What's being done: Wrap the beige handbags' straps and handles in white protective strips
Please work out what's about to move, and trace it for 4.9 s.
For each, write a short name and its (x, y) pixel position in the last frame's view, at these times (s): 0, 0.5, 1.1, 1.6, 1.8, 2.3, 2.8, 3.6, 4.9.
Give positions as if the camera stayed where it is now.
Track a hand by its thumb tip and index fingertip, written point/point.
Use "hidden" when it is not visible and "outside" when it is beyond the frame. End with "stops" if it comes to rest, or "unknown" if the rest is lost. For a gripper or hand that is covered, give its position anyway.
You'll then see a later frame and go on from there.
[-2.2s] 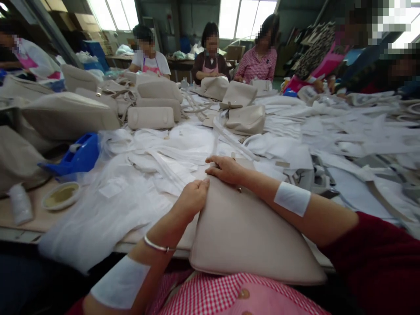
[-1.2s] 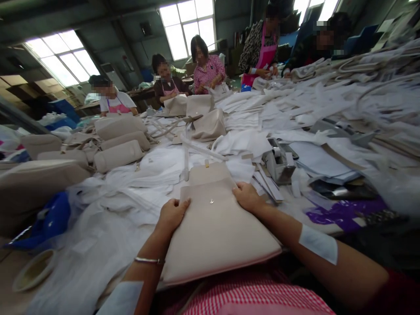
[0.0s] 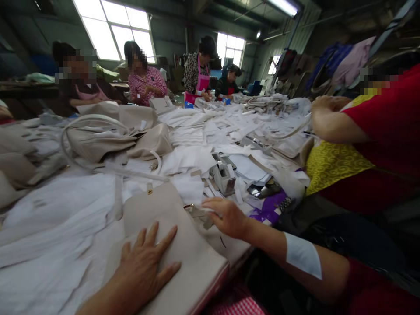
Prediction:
white foam sheet: (246, 167) (246, 167) (247, 166) (246, 166) (246, 165) (245, 165) (245, 165) (247, 166) (227, 156)
right hand: (209, 209)/(202, 203) (252, 169)/(252, 165) (258, 172)/(255, 173) (257, 175)/(255, 177) (256, 173)/(255, 175) (251, 175)/(254, 174) (252, 177)/(254, 175) (253, 176)/(257, 177) (220, 141)/(218, 144)

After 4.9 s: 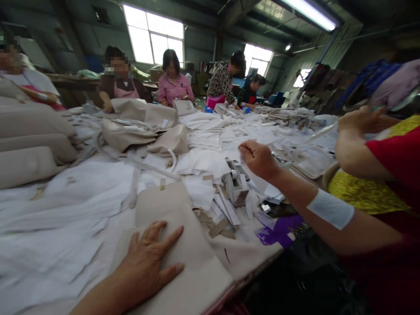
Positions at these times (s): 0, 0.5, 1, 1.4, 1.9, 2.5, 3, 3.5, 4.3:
white foam sheet: (246, 166) (135, 214) (147, 214) (150, 220) (153, 222) (159, 231) (157, 229) (161, 232) (161, 234)
left hand: (178, 262)/(179, 228) (159, 272)/(159, 253) (158, 273)/(148, 256) (159, 270)/(150, 250) (157, 271)/(148, 264) (153, 266)/(149, 275) (142, 281)/(149, 281) (142, 239)/(150, 229) (167, 255)/(171, 225)
right hand: (240, 150)/(238, 152) (164, 230)/(163, 235) (171, 215)/(170, 221) (178, 218)/(178, 223) (177, 227)/(176, 225) (163, 227)/(155, 211) (171, 211)/(166, 202) (177, 203)/(175, 194) (146, 245)/(145, 229)

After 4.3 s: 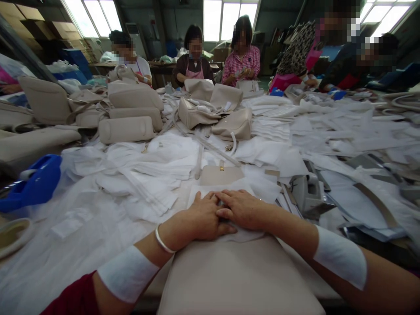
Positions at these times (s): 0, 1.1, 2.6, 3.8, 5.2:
beige handbag with gold clasp: (233, 258) (232, 248) (231, 248) (228, 256) (219, 270)
white foam sheet: (228, 210) (232, 210) (237, 218) (217, 231) (206, 239)
left hand: (235, 231)/(237, 205) (233, 234)/(235, 204) (233, 234)/(237, 205) (216, 256)/(215, 241) (198, 252)/(196, 229)
right hand: (217, 214)/(213, 199) (221, 178)/(225, 168) (223, 188)/(226, 192) (225, 214)/(221, 216) (222, 218)/(226, 226)

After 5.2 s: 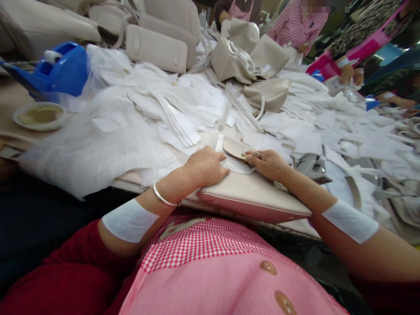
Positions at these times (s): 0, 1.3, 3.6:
beige handbag with gold clasp: (246, 182) (254, 191) (286, 174)
left hand: (230, 170)/(225, 158) (231, 172)/(223, 148) (239, 146)/(239, 150)
right hand: (247, 157)/(246, 165) (266, 167)/(257, 161) (282, 160)/(264, 166)

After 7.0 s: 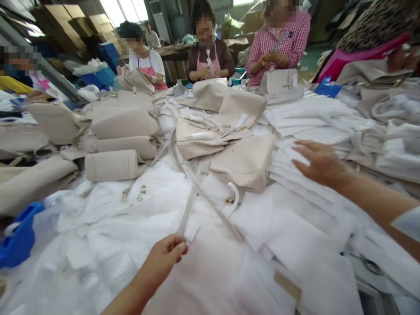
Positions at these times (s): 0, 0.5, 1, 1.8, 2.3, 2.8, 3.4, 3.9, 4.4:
beige handbag with gold zipper: (202, 138) (201, 141) (199, 187) outside outside outside outside stops
left hand: (187, 245)/(188, 247) (182, 137)/(177, 146) unknown
right hand: (296, 163)/(294, 151) (238, 187)/(240, 189) (225, 180)/(223, 177) outside outside unknown

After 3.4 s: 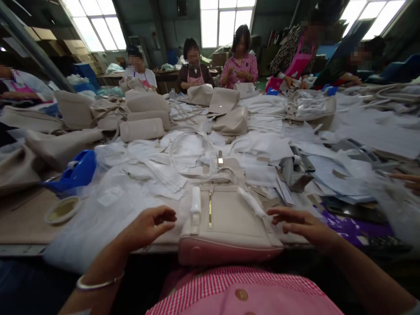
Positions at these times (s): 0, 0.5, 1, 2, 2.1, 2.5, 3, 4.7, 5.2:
beige handbag with gold zipper: (226, 223) (226, 223) (226, 223) (226, 223) (226, 223) (226, 223) (227, 218) (225, 198) (225, 221)
white foam sheet: hidden hidden (266, 121) (266, 121) (264, 119) (276, 108) (217, 167) (226, 190) (228, 204)
left hand: (176, 228)/(179, 221) (201, 169)/(197, 164) (202, 176)/(203, 170) (206, 178)/(207, 175) (206, 178)/(207, 175) (204, 172)/(200, 178) (196, 195)/(194, 181) unknown
right hand: (280, 227)/(268, 215) (252, 208)/(249, 199) (263, 183)/(259, 181) unknown

